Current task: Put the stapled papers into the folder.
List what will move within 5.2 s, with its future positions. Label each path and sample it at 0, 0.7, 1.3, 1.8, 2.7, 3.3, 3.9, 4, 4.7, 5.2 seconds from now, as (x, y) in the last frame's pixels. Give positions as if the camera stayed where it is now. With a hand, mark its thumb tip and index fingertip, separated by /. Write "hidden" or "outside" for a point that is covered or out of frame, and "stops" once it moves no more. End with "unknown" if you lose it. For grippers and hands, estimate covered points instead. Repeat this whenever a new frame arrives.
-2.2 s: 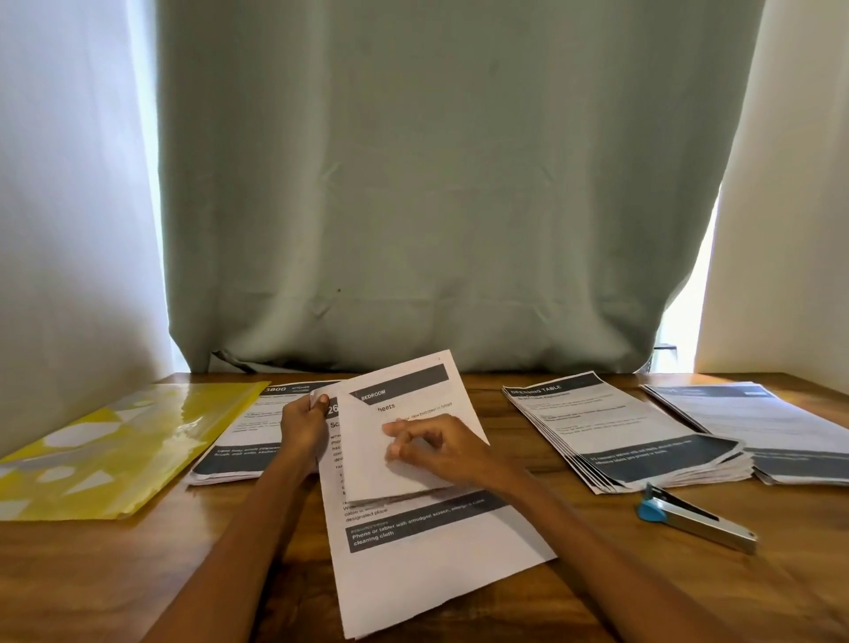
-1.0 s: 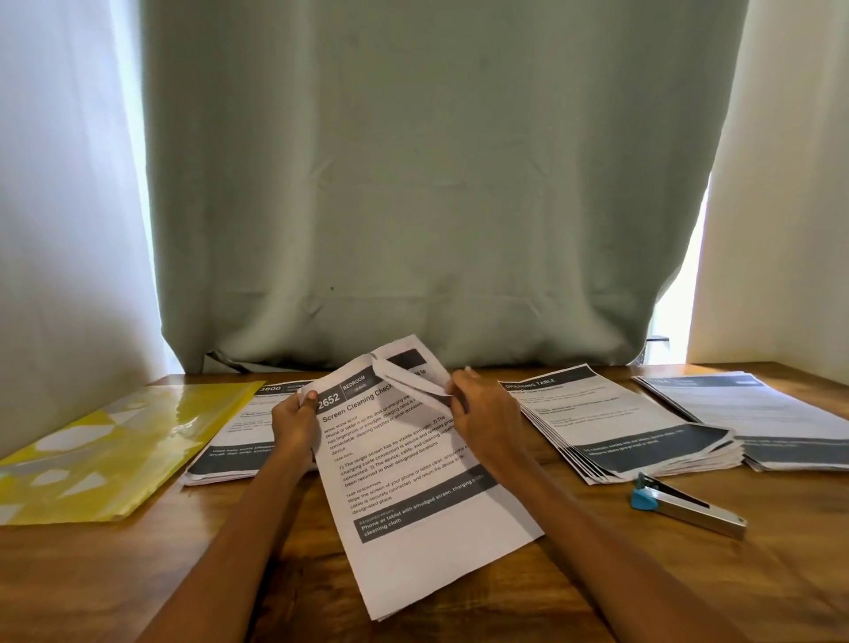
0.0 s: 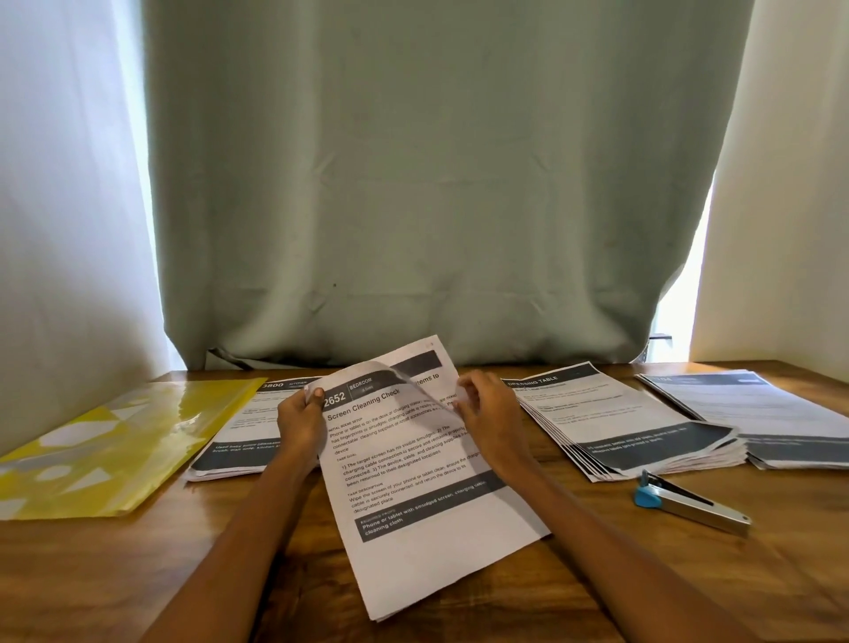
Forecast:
right hand: (452, 398)/(460, 384) (448, 391)/(457, 391) (431, 378)/(426, 403) (455, 384)/(472, 385) (422, 402)/(434, 401) (448, 396)/(471, 370) (452, 388)/(460, 386) (445, 391)/(455, 388) (432, 384)/(450, 356) (451, 411)/(457, 396)

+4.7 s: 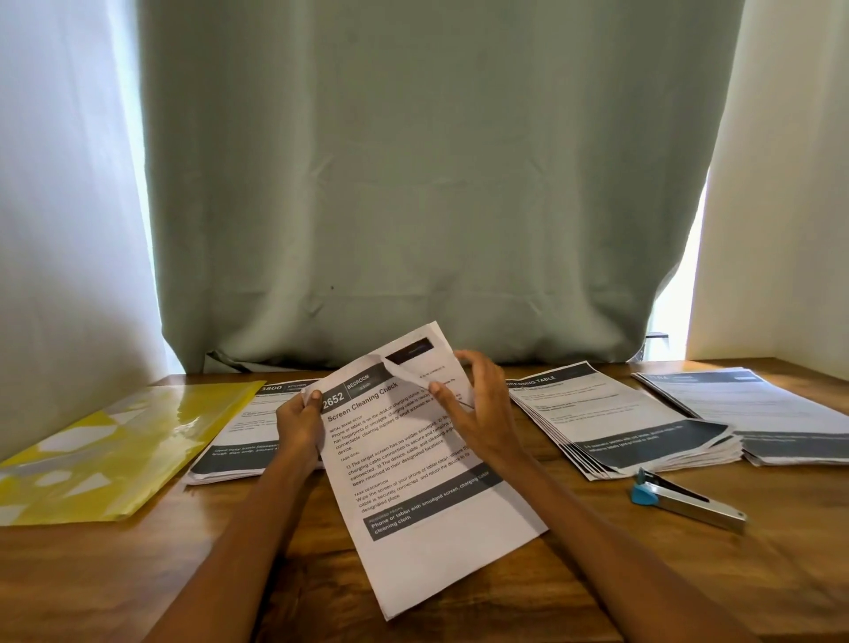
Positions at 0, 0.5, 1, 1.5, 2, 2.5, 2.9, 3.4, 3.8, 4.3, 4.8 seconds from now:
Screen Cleaning Check papers (2652): (422, 469) (420, 466) (450, 336) (443, 352) (423, 340) (423, 372) (424, 368) (436, 393) (437, 396) (419, 378) (409, 334)
silver and blue stapler: (687, 502) (687, 502) (687, 502) (687, 502) (687, 502) (687, 502) (687, 502) (687, 502) (687, 502) (665, 502) (519, 488)
left hand: (317, 390)/(327, 399) (326, 398)/(336, 407) (398, 280)/(401, 289) (396, 350)/(397, 354) (391, 388)/(396, 393) (367, 404)/(349, 391) (330, 403)/(331, 385) (358, 428)/(355, 413) (355, 426)/(354, 423) (386, 426)/(387, 422) (391, 388)/(393, 384)
right hand: (430, 385)/(447, 357) (450, 411)/(455, 397) (508, 303)/(515, 295) (492, 352)/(499, 346) (514, 370)/(535, 364) (500, 392)/(516, 378) (514, 363)/(527, 349) (521, 420)/(538, 405) (521, 418)/(542, 402) (635, 499)/(631, 466) (489, 454)/(482, 431)

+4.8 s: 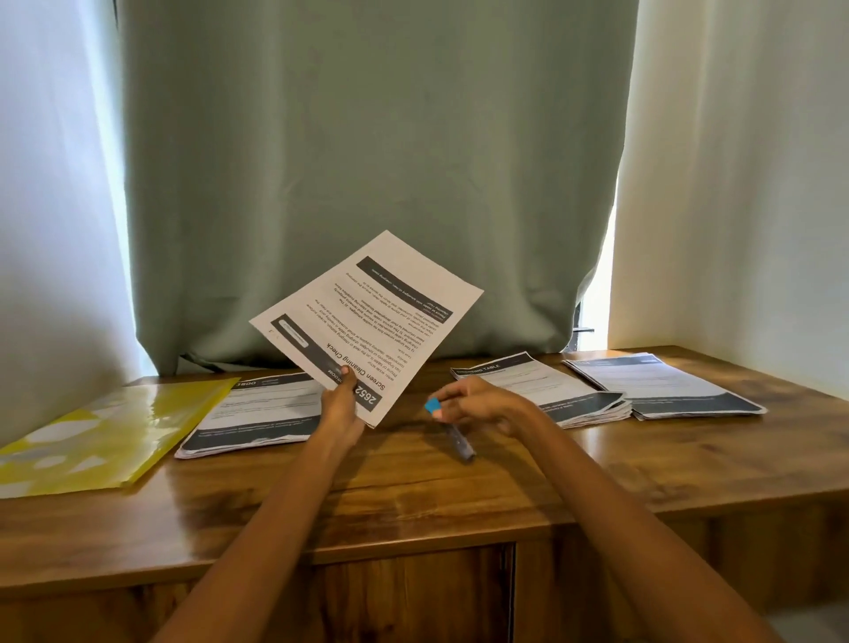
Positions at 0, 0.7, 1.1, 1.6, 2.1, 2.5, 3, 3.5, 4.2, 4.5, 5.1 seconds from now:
Screen Cleaning Check papers (2652): (370, 325) (364, 319) (367, 318) (369, 385) (367, 386) (368, 384) (369, 383) (360, 325) (322, 352) (300, 412) (300, 406)
printed paper stack (3800): (259, 414) (259, 414) (259, 414) (259, 414) (259, 414) (259, 414) (259, 414) (259, 414) (259, 414) (259, 414) (224, 375)
silver and blue stapler: (452, 431) (381, 396) (383, 403) (407, 406) (408, 409) (409, 410) (435, 411) stops
left hand: (356, 368)/(358, 367) (353, 361)/(357, 361) (357, 361)/(361, 361) (385, 386)/(383, 395) (398, 397)/(387, 405) (393, 393)/(388, 403) (373, 391)/(365, 392) (395, 364)/(368, 341) (261, 326)/(254, 318) (255, 404)/(232, 408) (251, 412)/(247, 405)
right hand: (435, 416)/(430, 401) (382, 395)/(374, 393) (382, 399)/(374, 395) (396, 402)/(400, 392) (394, 407)/(399, 395) (397, 405)/(402, 393) (411, 416)/(421, 364) (387, 375)/(382, 362) (370, 352)/(368, 344) (342, 396)/(343, 393) (337, 407)/(341, 395)

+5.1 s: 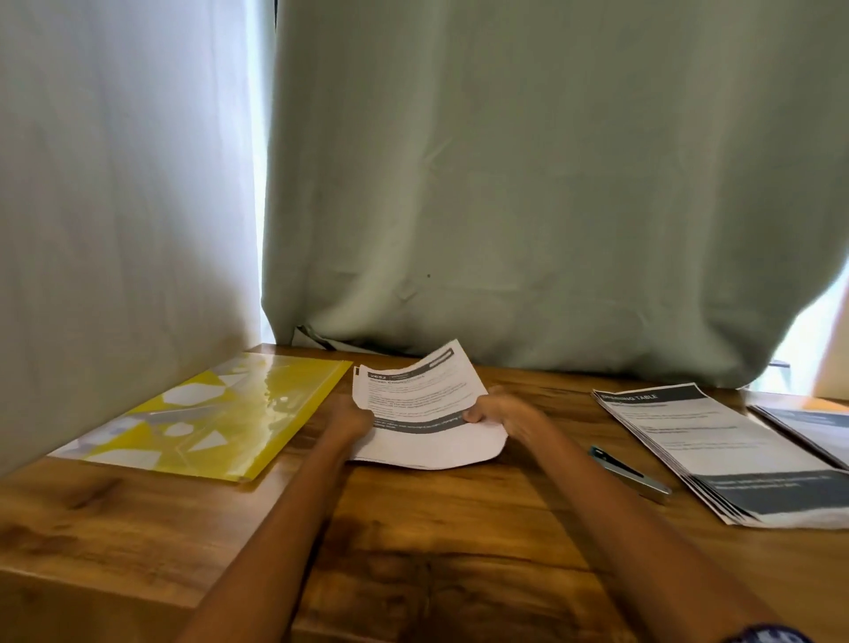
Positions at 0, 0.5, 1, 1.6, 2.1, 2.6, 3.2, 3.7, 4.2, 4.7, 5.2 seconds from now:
Screen Cleaning Check papers (2652): (422, 412) (478, 348) (491, 359) (451, 434) (429, 408) (430, 409) (405, 409) stops
printed paper stack (3800): (358, 375) (506, 197) (523, 372) (459, 446) (432, 413) (434, 415) (405, 413) stops
Dressing Table bottle label papers: (719, 451) (719, 451) (719, 451) (719, 451) (719, 451) (719, 451) (719, 451) (728, 454) (685, 454) (652, 389) (616, 417)
left hand: (371, 411)/(366, 400) (417, 305)/(402, 300) (413, 304)/(407, 307) (389, 442)/(379, 429) (374, 428)/(364, 413) (455, 415)/(447, 386) (571, 438)/(576, 417) (641, 420)/(649, 420) (633, 445)/(624, 433) (584, 381)/(579, 366) (550, 332)/(539, 325)
right hand: (466, 422)/(468, 406) (531, 336)/(544, 325) (559, 330)/(568, 323) (499, 441)/(505, 427) (468, 415)/(481, 402) (547, 390)/(558, 356) (742, 430)/(758, 409) (743, 438)/(787, 432) (720, 444)/(775, 439) (719, 403)/(712, 396) (697, 364)/(692, 354)

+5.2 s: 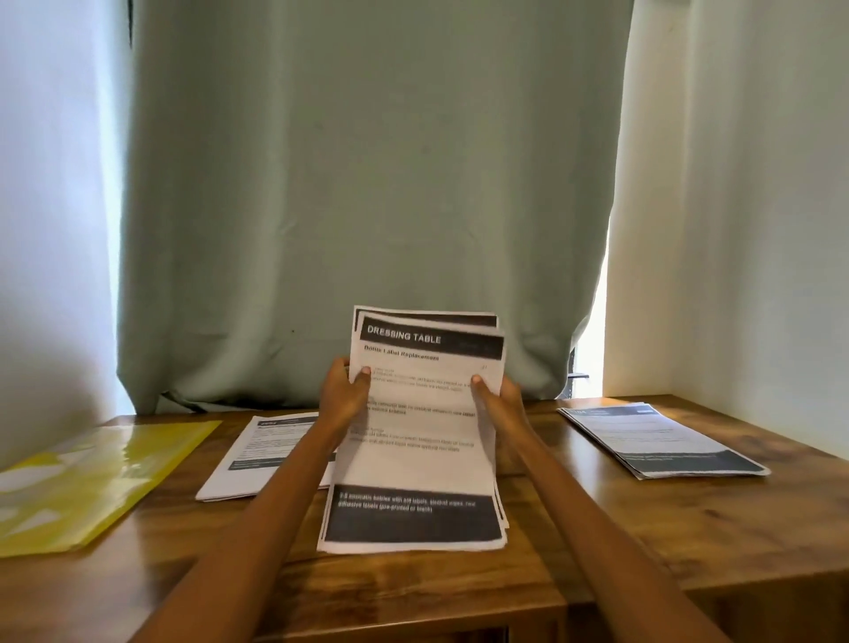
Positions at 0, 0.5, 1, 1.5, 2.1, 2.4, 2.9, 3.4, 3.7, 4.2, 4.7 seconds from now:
Dressing Table bottle label papers: (419, 427) (424, 481) (447, 460) (381, 468) (375, 477) (366, 479) (358, 485) (359, 484) (356, 485) (321, 489) (334, 488)
Dressing Table serum bottle papers: hidden hidden (439, 566) (470, 521) (479, 512) (500, 491) (510, 487) (578, 507) (590, 511) stops
Dressing Table jewelry papers: hidden hidden hidden hidden (425, 516) (425, 516) (425, 516) (425, 516) (425, 516) (407, 499) (395, 492)
left hand: (367, 367)/(362, 363) (365, 424)/(368, 422) (374, 448)/(377, 443) (327, 437)/(318, 435) (326, 452)/(316, 447) (317, 454)/(306, 450) (306, 456)/(292, 450) (310, 456)/(299, 450) (305, 456)/(295, 453) (273, 464)/(265, 458) (285, 470)/(279, 468)
right hand: (474, 379)/(474, 372) (468, 428)/(477, 426) (501, 424)/(501, 422) (482, 411)/(476, 423) (479, 456)/(487, 451) (531, 453)/(535, 442) (493, 483)/(501, 459) (486, 485)/(498, 485) (476, 462)/(489, 463) (458, 451)/(467, 447) (412, 414)/(410, 423)

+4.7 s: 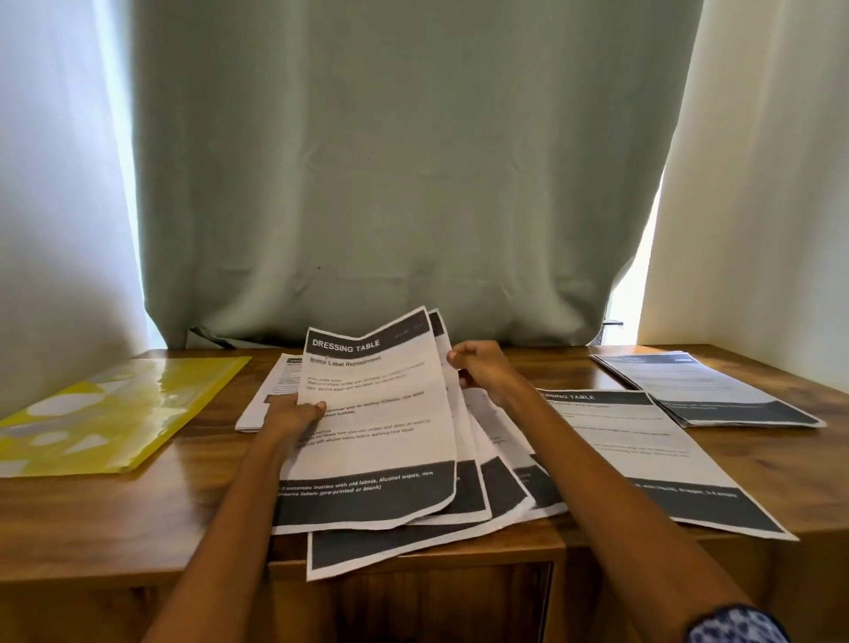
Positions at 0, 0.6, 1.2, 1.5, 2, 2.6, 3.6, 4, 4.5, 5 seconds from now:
Dressing Table bottle label papers: (371, 424) (360, 431) (326, 436) (329, 436) (333, 434) (333, 430) (351, 436) (352, 418) (353, 406) (361, 399)
Dressing Table jewelry papers: (462, 431) (451, 463) (420, 468) (421, 469) (429, 478) (429, 484) (437, 487) (447, 491) (441, 495) (434, 499)
Dressing Table swabs checklist papers: (444, 524) (444, 524) (452, 500) (452, 509) (445, 472) (446, 492) (459, 490) (468, 506) (463, 518) (448, 520)
Dressing Table printed papers: (520, 467) (520, 467) (520, 467) (520, 467) (520, 467) (484, 467) (495, 475) (498, 486) stops
Dressing Table eyebrow pencil papers: hidden hidden hidden hidden hidden (466, 378) (481, 383) (515, 334) (490, 289) (439, 339)
left hand: (320, 406)/(313, 403) (298, 411)/(293, 410) (260, 418)/(254, 417) (266, 417)/(261, 418) (270, 417)/(262, 416) (274, 408)/(269, 401) (294, 405)/(293, 406) (298, 390)/(298, 383) stops
right hand: (449, 355)/(447, 363) (473, 402)/(484, 396) (430, 426)/(451, 412) (424, 428)/(445, 398) (444, 392)/(444, 388) (468, 417)/(484, 407) (505, 377)/(504, 382) (587, 305)/(581, 308) (572, 266)/(574, 269) (464, 315)/(464, 315)

